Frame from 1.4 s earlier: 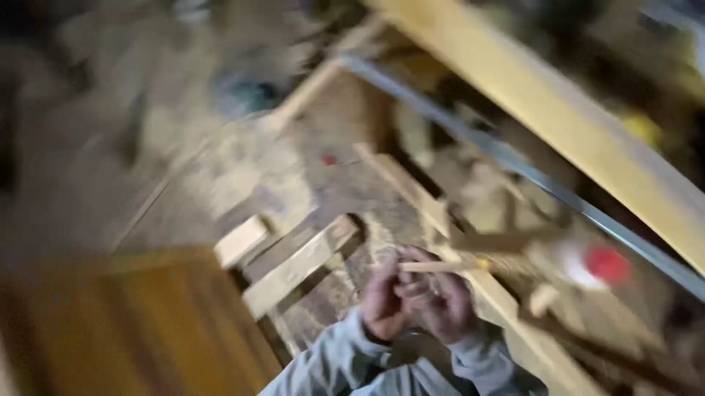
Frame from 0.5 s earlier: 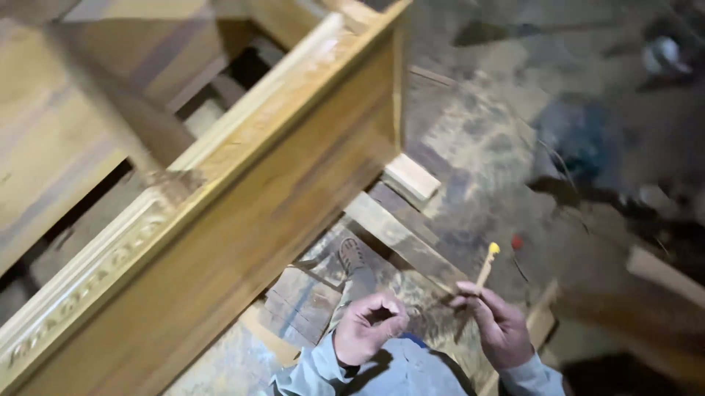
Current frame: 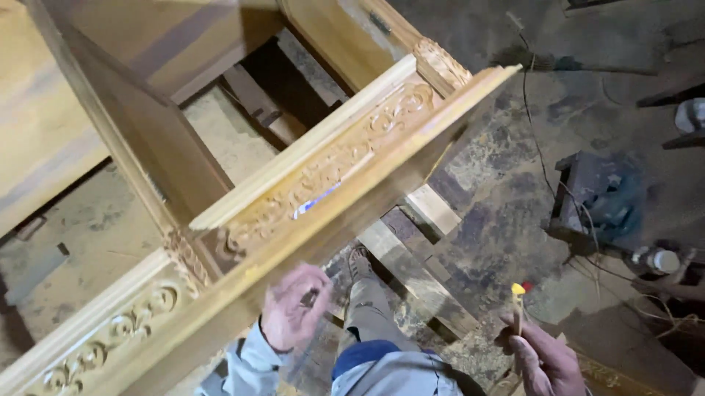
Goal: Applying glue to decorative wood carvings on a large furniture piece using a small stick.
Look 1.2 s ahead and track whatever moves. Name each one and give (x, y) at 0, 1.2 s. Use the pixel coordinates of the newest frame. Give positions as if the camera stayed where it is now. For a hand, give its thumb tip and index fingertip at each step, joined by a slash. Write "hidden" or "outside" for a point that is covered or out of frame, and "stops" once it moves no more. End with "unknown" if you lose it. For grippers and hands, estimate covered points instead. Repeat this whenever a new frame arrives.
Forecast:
thin wooden glue stick: (518, 328) (490, 188)
left hand: (328, 286)/(325, 299) (437, 143)/(474, 111)
right hand: (516, 339)/(507, 315) (489, 203)/(481, 188)

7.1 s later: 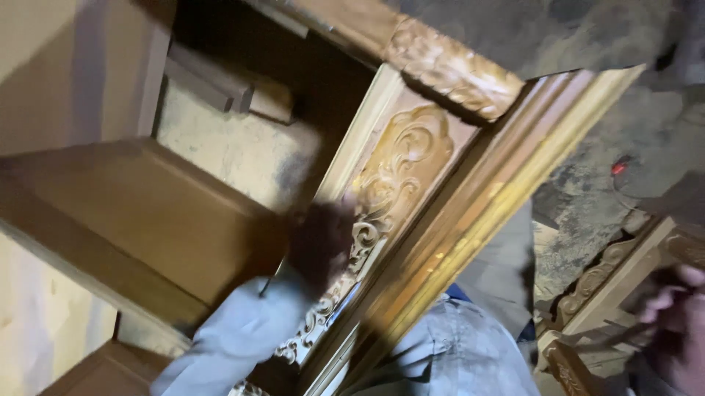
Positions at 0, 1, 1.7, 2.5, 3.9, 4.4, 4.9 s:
thin wooden glue stick: hidden (633, 318) (624, 314) (580, 316) hidden hidden (654, 335)
left hand: (341, 213)/(347, 194) (609, 292)/(661, 243) (600, 323)/(676, 282) (592, 299)/(698, 278) (329, 224)/(353, 190) (342, 229)/(358, 192) (327, 266)/(336, 203)
right hand: (668, 301)/(680, 272) (631, 333)/(601, 292) (624, 326)/(590, 289) (596, 319)/(551, 289) unknown

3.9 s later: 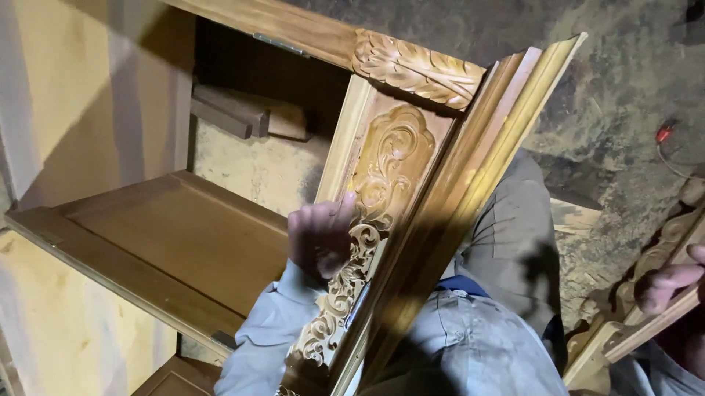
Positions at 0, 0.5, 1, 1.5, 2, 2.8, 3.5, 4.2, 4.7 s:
thin wooden glue stick: hidden hidden (682, 311) (699, 297) (701, 277) (703, 251) (704, 247) outside (695, 244)
left hand: (336, 230)/(353, 195) (349, 233)/(354, 196) (323, 268)/(327, 209) (339, 230)/(349, 207) (333, 221)/(343, 210) (428, 173)/(409, 115) (427, 171)/(410, 110) stops

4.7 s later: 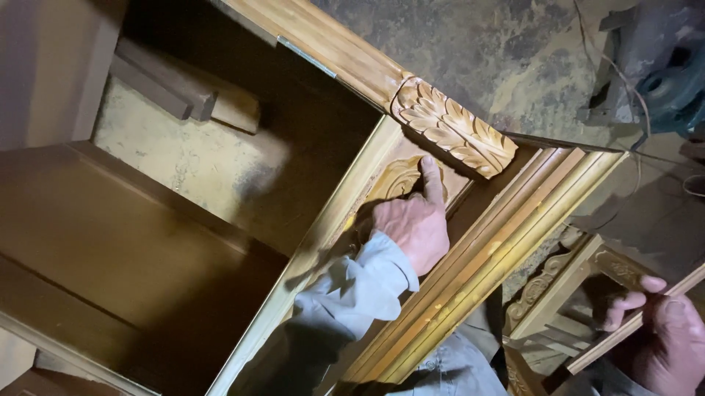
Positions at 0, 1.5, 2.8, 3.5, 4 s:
thin wooden glue stick: (640, 318) (639, 329) (635, 375) (634, 359) (613, 395)
left hand: (443, 223)/(429, 154) (418, 202)/(418, 159) (398, 208)/(422, 156) (514, 299)/(557, 270) (617, 384)/(641, 311)
right hand: (662, 297)/(650, 286) (671, 318)/(646, 297) (670, 362)/(650, 340) (635, 366)/(606, 340) outside/(579, 374)

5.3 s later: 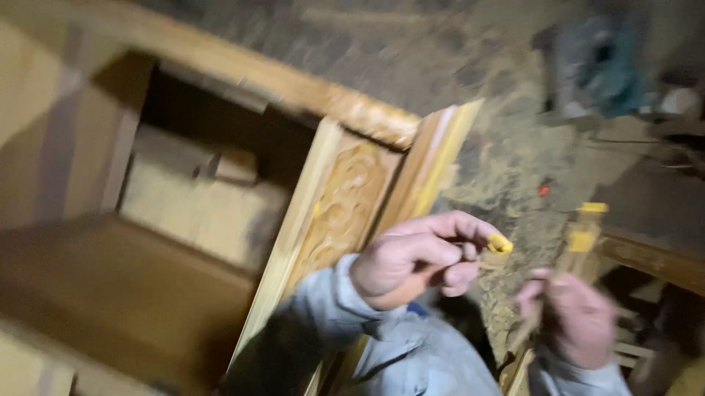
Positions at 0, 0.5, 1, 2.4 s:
thin wooden glue stick: (556, 284) (568, 276) (578, 269) (560, 272)
left hand: (450, 261)/(496, 243) (272, 289)/(279, 298) (339, 269)/(344, 246) (365, 242)/(370, 207)

